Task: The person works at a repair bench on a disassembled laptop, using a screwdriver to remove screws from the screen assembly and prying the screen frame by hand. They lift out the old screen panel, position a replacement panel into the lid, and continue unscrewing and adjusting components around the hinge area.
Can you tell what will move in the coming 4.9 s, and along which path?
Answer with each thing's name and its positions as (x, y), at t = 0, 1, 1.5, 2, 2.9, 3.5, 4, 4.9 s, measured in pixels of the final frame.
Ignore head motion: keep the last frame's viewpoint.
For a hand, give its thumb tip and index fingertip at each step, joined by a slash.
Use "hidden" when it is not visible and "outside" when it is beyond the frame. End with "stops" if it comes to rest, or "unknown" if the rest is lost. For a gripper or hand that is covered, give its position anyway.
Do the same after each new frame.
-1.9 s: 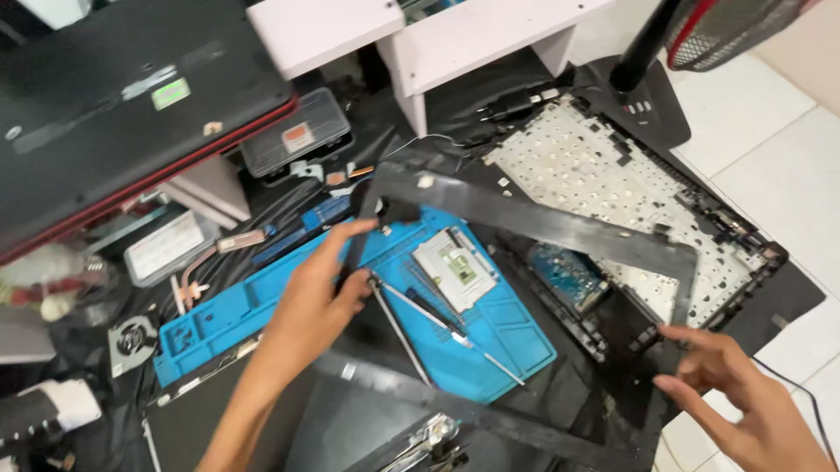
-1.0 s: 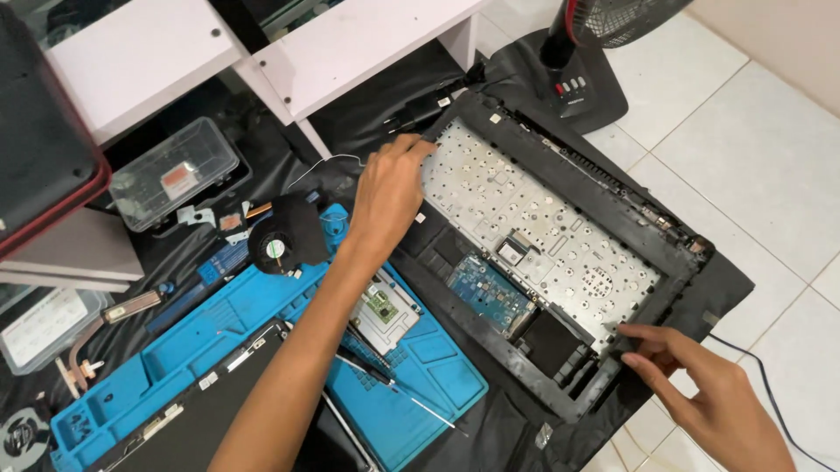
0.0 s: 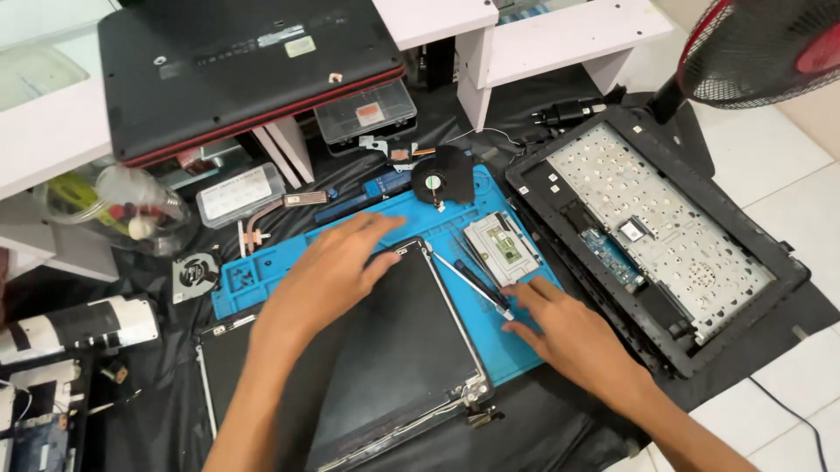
black and blue screwdriver: (499, 303) (523, 294) (523, 299) (533, 295) (517, 302) (540, 269) (557, 233) (487, 310)
silver metal spudger: (469, 282) (469, 282) (469, 282) (469, 282) (458, 288) (449, 266) (478, 217) (435, 252)
left hand: (396, 259)/(400, 222) (332, 319)/(322, 258) (79, 346)/(42, 282) (123, 348)/(76, 290) (173, 340)/(143, 286) (222, 330)/(197, 269) (234, 327)/(209, 268) (220, 425)/(185, 401)
right hand: (509, 324)/(506, 290) (526, 314)/(528, 291) (525, 317)/(529, 295) (540, 320)/(542, 293) (533, 316)/(534, 299) (516, 301)/(540, 298) (531, 257)/(552, 262) (471, 364)/(468, 341)

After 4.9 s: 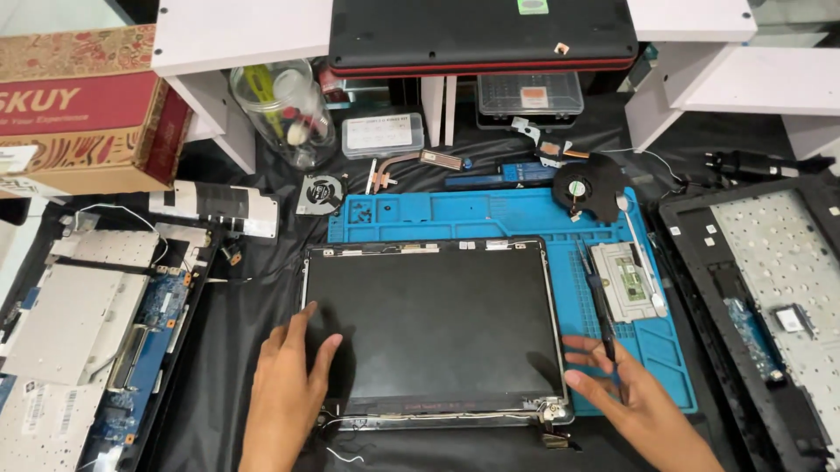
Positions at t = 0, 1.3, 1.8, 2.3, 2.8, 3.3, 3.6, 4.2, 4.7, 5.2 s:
laptop lid with screen panel: (433, 332) (429, 334) (491, 340) (473, 338) stops
black and blue screwdriver: (606, 334) (582, 397) (580, 353) (577, 279) (570, 131) (551, 124) (546, 127) (441, 182) (340, 200) (332, 203)
left hand: (335, 337)/(311, 304) (337, 241)/(320, 208) (465, 206)/(460, 183) (359, 179)/(373, 145) (396, 199)/(412, 169) (463, 196)/(479, 167) (496, 150)/(509, 123) (375, 173)/(394, 141) (335, 230)/(355, 214) (338, 230)/(354, 225)
right hand: (576, 381)/(575, 357) (567, 392)/(543, 413) unknown

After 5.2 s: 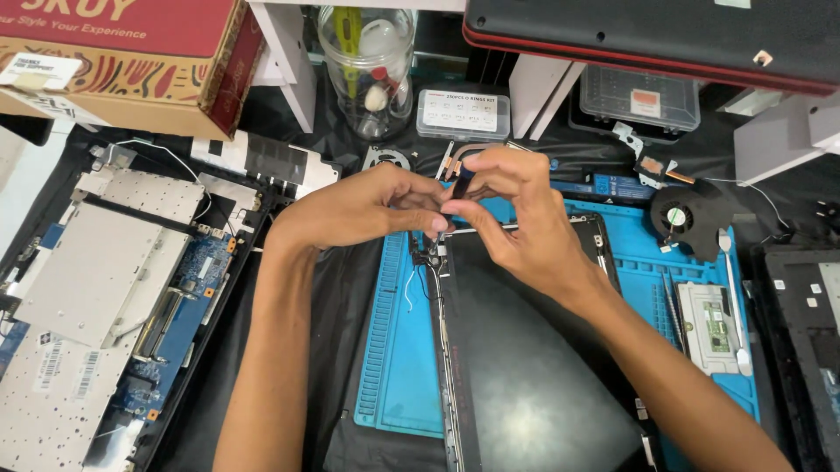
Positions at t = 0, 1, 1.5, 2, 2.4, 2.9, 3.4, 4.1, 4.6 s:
black and blue screwdriver: (453, 199) (445, 209) (435, 224) (452, 208) (459, 203) (464, 203) (459, 213) (563, 153) (584, 158)
left hand: (445, 229)/(456, 225) (431, 228)/(440, 233) (425, 245)/(435, 243) (438, 222)/(454, 216) (463, 240)/(465, 207) (457, 239)/(465, 211) (439, 274)/(438, 235) (469, 220)/(467, 214) (455, 208)/(458, 207)
right hand: (454, 208)/(484, 156) (432, 223)/(466, 179) (427, 239)/(434, 203) (461, 211)/(468, 189) (470, 209)/(486, 176) (472, 201)/(486, 163) (460, 213)/(472, 170) (566, 143)/(609, 89) (580, 149)/(617, 92)

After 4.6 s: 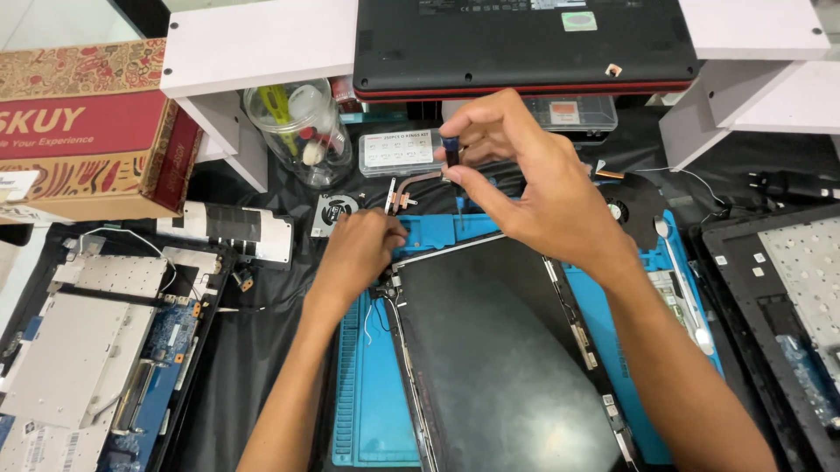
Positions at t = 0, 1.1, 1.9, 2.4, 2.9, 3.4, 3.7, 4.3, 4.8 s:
black and blue screwdriver: (455, 181) (580, 167) (572, 169) (578, 168) (578, 168) (592, 178) (565, 227) (552, 226) (568, 203)
left hand: (397, 238)/(400, 236) (417, 243)/(414, 230) (424, 242)/(421, 231) (423, 248)/(434, 232) (410, 244)/(433, 213) (403, 251)/(417, 235) (397, 246)/(405, 237) (401, 256)/(411, 257) (402, 247)/(425, 226)
right hand: (453, 174)/(462, 124) (588, 149)/(625, 113) (577, 158)/(612, 125) (589, 153)/(626, 115) (589, 154)/(627, 116) (581, 168)/(588, 133) (532, 233)/(531, 213) (522, 238)/(535, 234) (540, 212)/(540, 208)

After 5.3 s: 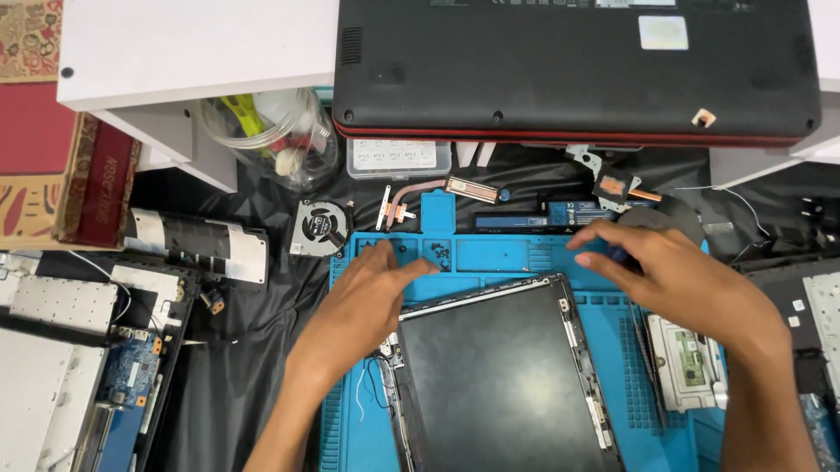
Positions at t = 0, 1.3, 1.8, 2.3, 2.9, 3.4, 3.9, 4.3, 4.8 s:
black and blue screwdriver: (619, 256) hidden hidden (811, 364) (666, 288) (657, 286) (653, 291) (647, 301) (688, 306)
left hand: (393, 296)/(428, 263) (414, 277)/(432, 256) (435, 318)/(448, 275) (436, 326)/(449, 269) (451, 333)/(443, 284) (443, 316)/(435, 301) (445, 317)/(439, 295) (453, 318)/(445, 298) (585, 351)/(588, 302)

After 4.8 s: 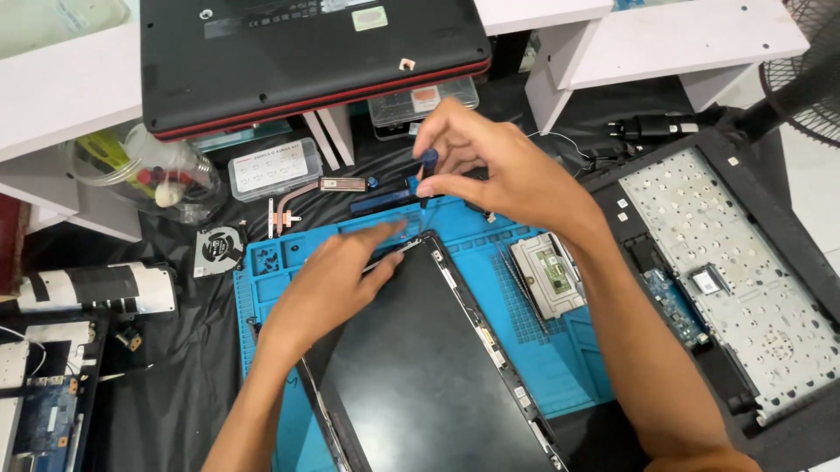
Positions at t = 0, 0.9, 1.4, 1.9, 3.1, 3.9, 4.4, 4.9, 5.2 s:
black and blue screwdriver: (425, 187) (417, 192) (409, 194) (417, 195) (394, 176) (391, 174) (396, 169) (400, 168) (391, 176)
left hand: (400, 254)/(402, 221) (420, 215)/(431, 203) (426, 211)/(400, 209) (428, 225)/(416, 223) (332, 244)/(331, 229) (284, 248)/(288, 242) (284, 233)/(289, 232) (274, 252)/(286, 238) (244, 213)/(243, 202)
right hand: (421, 193)/(427, 157) (417, 196)/(427, 176) (399, 220)/(387, 202) (412, 220)/(407, 203) (408, 176)/(399, 157) (407, 166)/(398, 150) (411, 162)/(402, 147) (413, 160)/(403, 145) (397, 171)/(392, 143)

